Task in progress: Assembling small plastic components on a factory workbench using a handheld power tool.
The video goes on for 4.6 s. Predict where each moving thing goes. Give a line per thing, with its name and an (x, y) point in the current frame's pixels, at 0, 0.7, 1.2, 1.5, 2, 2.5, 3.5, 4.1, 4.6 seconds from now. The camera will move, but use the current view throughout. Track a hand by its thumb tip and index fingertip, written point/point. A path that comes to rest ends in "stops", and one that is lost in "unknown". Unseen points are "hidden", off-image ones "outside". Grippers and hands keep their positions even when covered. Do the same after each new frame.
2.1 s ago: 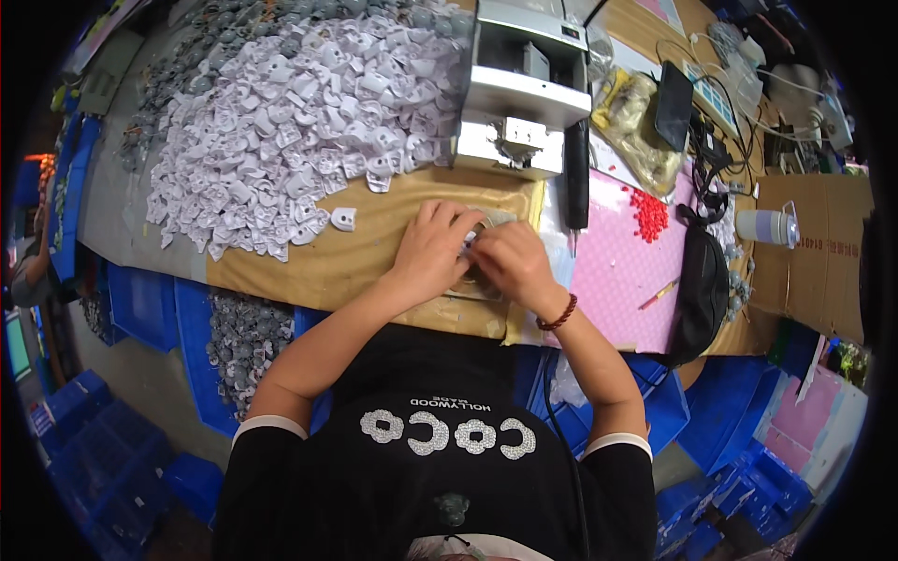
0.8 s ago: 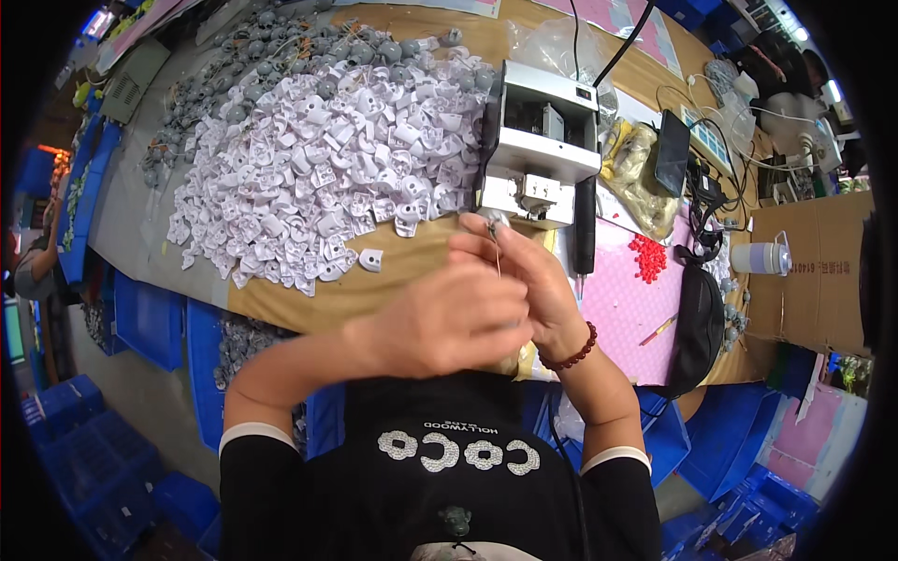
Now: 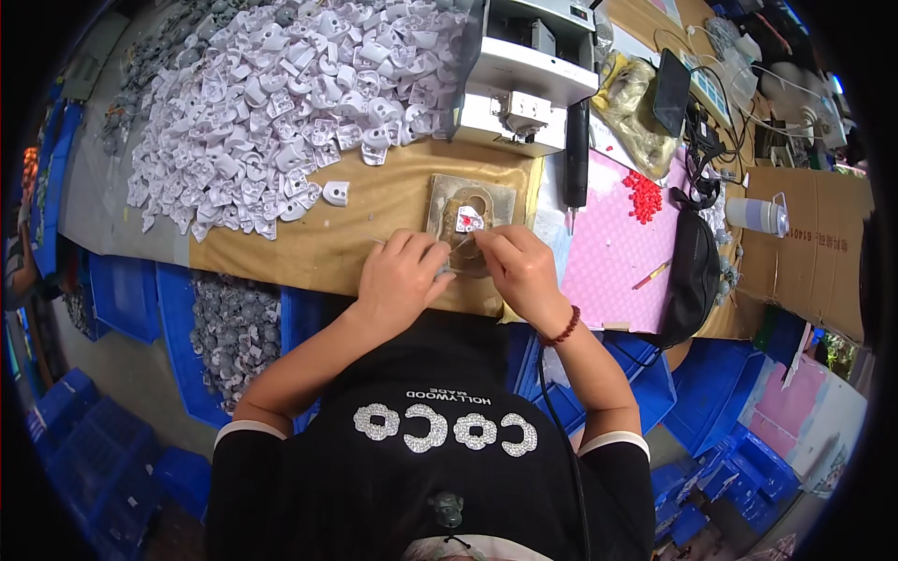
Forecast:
black electric screwdriver: (577, 156) (577, 156) (577, 156) (577, 156) (577, 156) (577, 156) (618, 67) (588, 208) (568, 293)
grey plastic part with cord: (443, 265) (421, 221) (519, 235) (531, 211) (482, 215) (485, 210) (480, 225) (479, 223) (477, 232)
left hand: (442, 279)/(441, 252) (431, 250)/(439, 214) (450, 248)/(468, 223) (446, 251)/(467, 225) (450, 247)/(464, 227) (465, 231)/(474, 204) (468, 230)/(476, 206) (468, 226)/(477, 206) (465, 235)/(478, 208)
right hand: (485, 249)/(477, 237) (483, 254)/(471, 223) (536, 251)/(527, 227) (525, 224)/(530, 215) (488, 227)/(487, 206) (485, 213)/(494, 188) (554, 57)/(600, 17) (512, 205)/(564, 140) (487, 260)/(531, 227)

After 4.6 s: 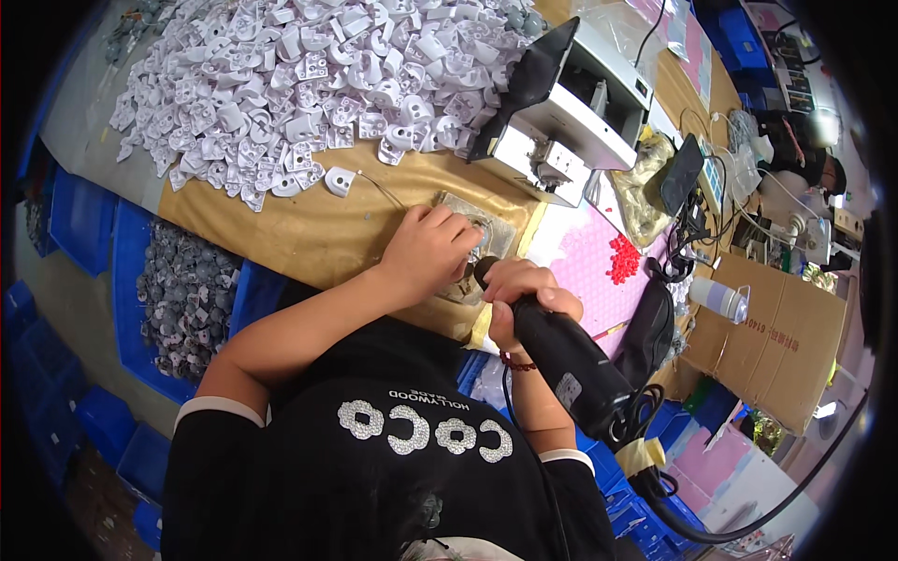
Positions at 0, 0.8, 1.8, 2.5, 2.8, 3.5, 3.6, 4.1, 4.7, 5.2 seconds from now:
black electric screwdriver: (564, 358) (557, 357) (581, 215) stops
grey plastic part with cord: (470, 259) (476, 242) (478, 247) hidden hidden hidden hidden hidden hidden hidden
white plastic shell: (340, 181) (340, 181) (340, 181) (340, 181) (348, 183) (464, 248) (463, 244) (461, 246) (470, 250) (470, 250)
grey plastic part with cord: hidden hidden hidden hidden hidden hidden hidden hidden (514, 149) (418, 289)
left hand: (456, 259)/(479, 237) (457, 261)/(478, 240) (457, 260)/(474, 240) (246, 281)/(251, 251) (348, 200)/(346, 170) (450, 254)/(463, 236) (451, 257)/(467, 230) outside (497, 203)/(507, 170) (440, 299)/(449, 254)
right hand: (491, 304)/(549, 290) (480, 306)/(547, 299) (489, 238)/(493, 229) (612, 273)/(612, 269) (605, 274)/(606, 271) (475, 264)/(482, 259) (466, 260)/(471, 253) (463, 266)/(467, 252) (512, 197)/(514, 139) (488, 274)/(482, 256)

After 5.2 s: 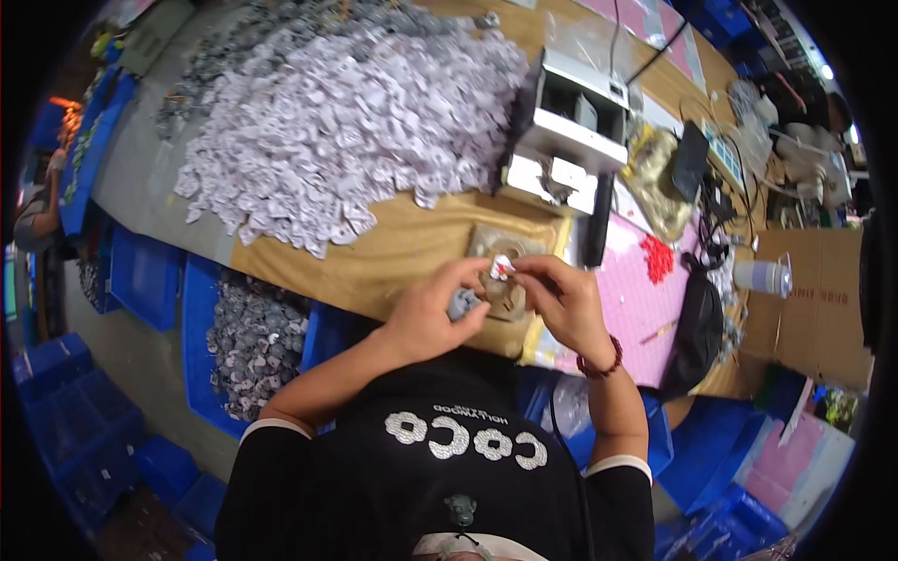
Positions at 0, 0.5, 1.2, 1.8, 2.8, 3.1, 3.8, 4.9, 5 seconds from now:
black electric screwdriver: (596, 224) (596, 224) (596, 224) (596, 224) (596, 224) (596, 224) (596, 224) (684, 176) (651, 145)
grey plastic part with cord: (462, 303) (479, 304) (473, 292) (473, 251) (562, 274) (554, 260) (509, 256) (510, 270) (510, 271)
left hand: (482, 310)/(484, 270) (490, 308)/(488, 286) (490, 295)/(487, 275) (494, 253)/(488, 246) (479, 291)/(499, 270) (483, 292)/(498, 270) (480, 291)/(496, 274) (499, 277)/(512, 255) (498, 276)/(510, 255)
right hand: (520, 283)/(512, 268) (511, 287)/(504, 267) (515, 276)/(509, 263) (514, 290)/(505, 271) (552, 270)/(559, 266) (545, 269)/(549, 245) (503, 270)/(519, 257) (609, 155)/(654, 130) (593, 134)/(633, 103)

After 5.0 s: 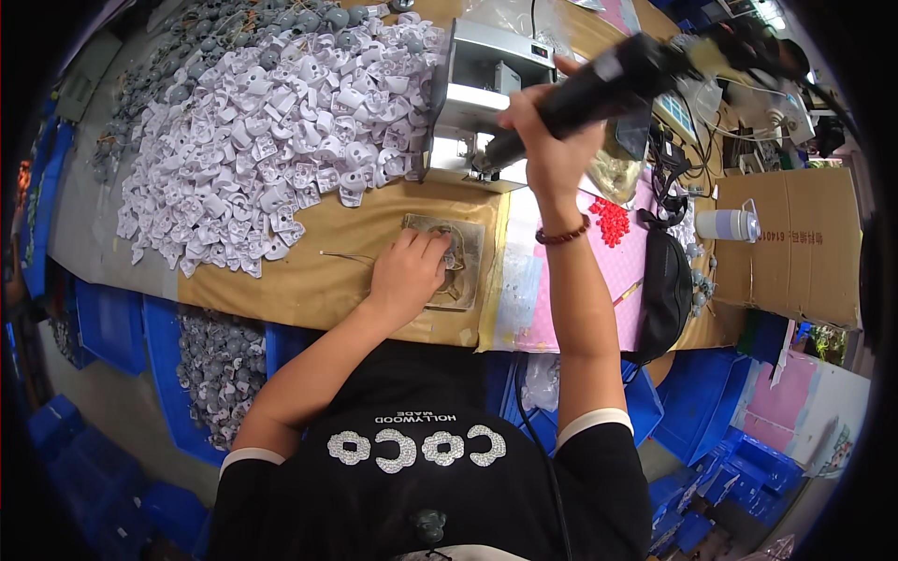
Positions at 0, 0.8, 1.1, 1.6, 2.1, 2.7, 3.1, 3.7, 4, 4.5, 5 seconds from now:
black electric screwdriver: (578, 101) (545, 219) (534, 266) (524, 272) (561, 190) (540, 194) stops
white plastic shell: hidden hidden hidden hidden hidden hidden hidden hidden hidden (381, 220) (439, 256)
left hand: (439, 265)/(446, 241) (437, 263)/(443, 243) (435, 262)/(447, 241) (437, 265)/(444, 241) (438, 271)/(446, 252) (432, 275)/(442, 258) (268, 349)/(271, 323) (352, 196)/(353, 178) (344, 199)/(348, 177) (378, 233)/(372, 217) (435, 269)/(442, 241)
right hand: (510, 99)/(553, 59) (459, 233)/(494, 176) (453, 260)/(485, 213) (449, 262)/(471, 226) (549, 201)/(574, 181) (467, 218)/(465, 220) (565, 232)/(567, 229) (588, 213)/(588, 210) (588, 212)/(590, 206) (525, 259)/(525, 252) (451, 271)/(454, 264)

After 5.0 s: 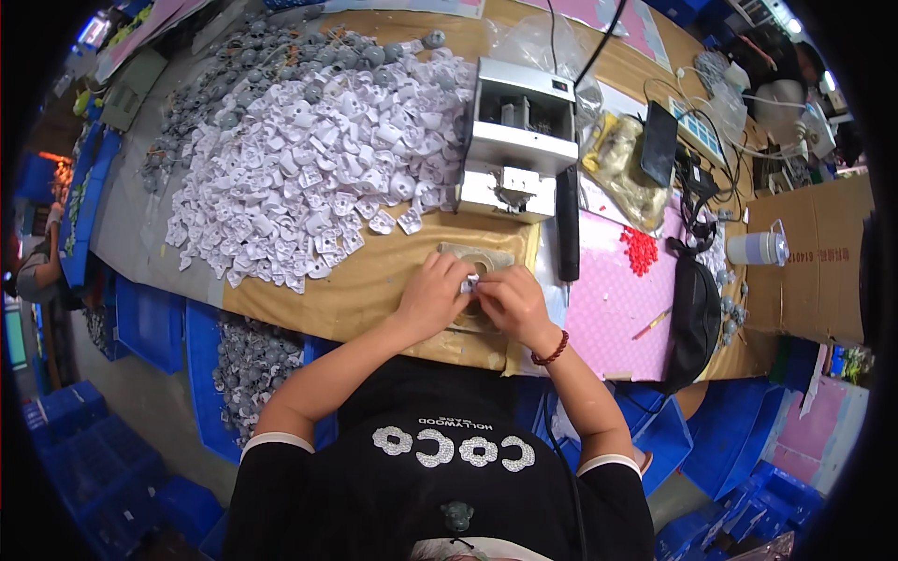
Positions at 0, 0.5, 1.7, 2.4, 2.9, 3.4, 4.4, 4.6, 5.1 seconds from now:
grey plastic part with cord: hidden hidden (371, 48) (431, 312) hidden hidden (481, 278) (475, 278) (478, 285)
left hand: (467, 296)/(475, 270) (415, 78)/(423, 70) (377, 65)/(376, 31) (439, 334)/(447, 301) (448, 337)/(464, 312) (453, 320)/(471, 284) (453, 312)/(468, 290) (453, 312)/(468, 292) (464, 298)/(472, 279)
right hand: (482, 298)/(485, 291) (474, 302)/(472, 290) (519, 263)/(517, 250) (493, 314)/(484, 301) (483, 305)/(473, 286) (502, 312)/(486, 288) (485, 292)/(476, 273) (482, 291)/(474, 276) (482, 283)/(478, 250)

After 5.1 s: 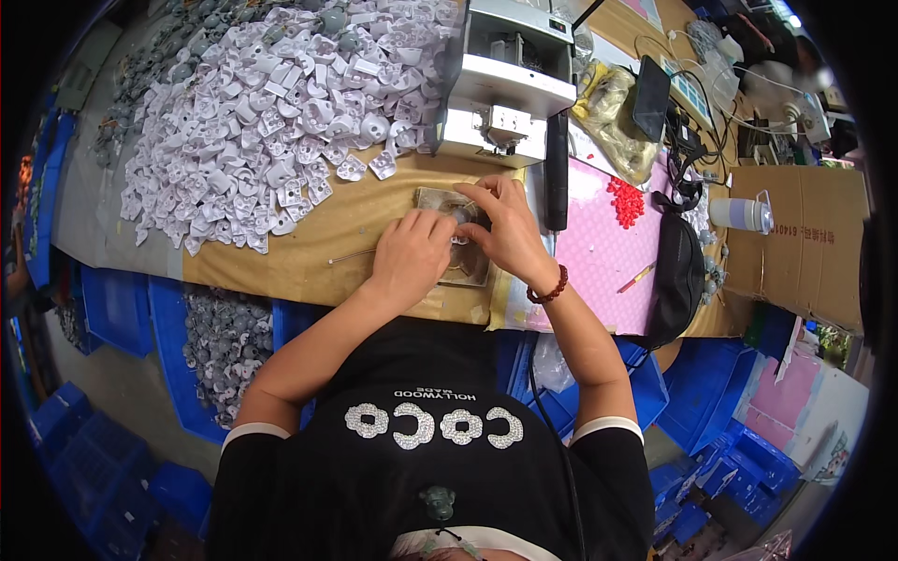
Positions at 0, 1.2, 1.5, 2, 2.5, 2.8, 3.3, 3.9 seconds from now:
black electric screwdriver: (556, 173) (586, 70) (575, 175) (559, 251) (535, 268) (600, 163) (557, 160) (557, 160)
grey plastic part with cord: (460, 233) (462, 232) (462, 229) (461, 225) (455, 230) (460, 225) (463, 228) (272, 350)
left hand: (444, 248)/(454, 227) (451, 239)/(457, 216) (451, 239)/(457, 218) (446, 239)/(456, 219) (447, 240)/(454, 221) (449, 240)/(455, 211) (449, 245)/(454, 222) (285, 340)/(290, 321)
right hand: (464, 231)/(460, 195) (527, 77)/(561, 43) (496, 188)/(534, 126) (473, 243)/(495, 210) (463, 253)/(478, 225) (561, 164)/(572, 149) (471, 217)/(473, 209) (592, 195)/(594, 187)

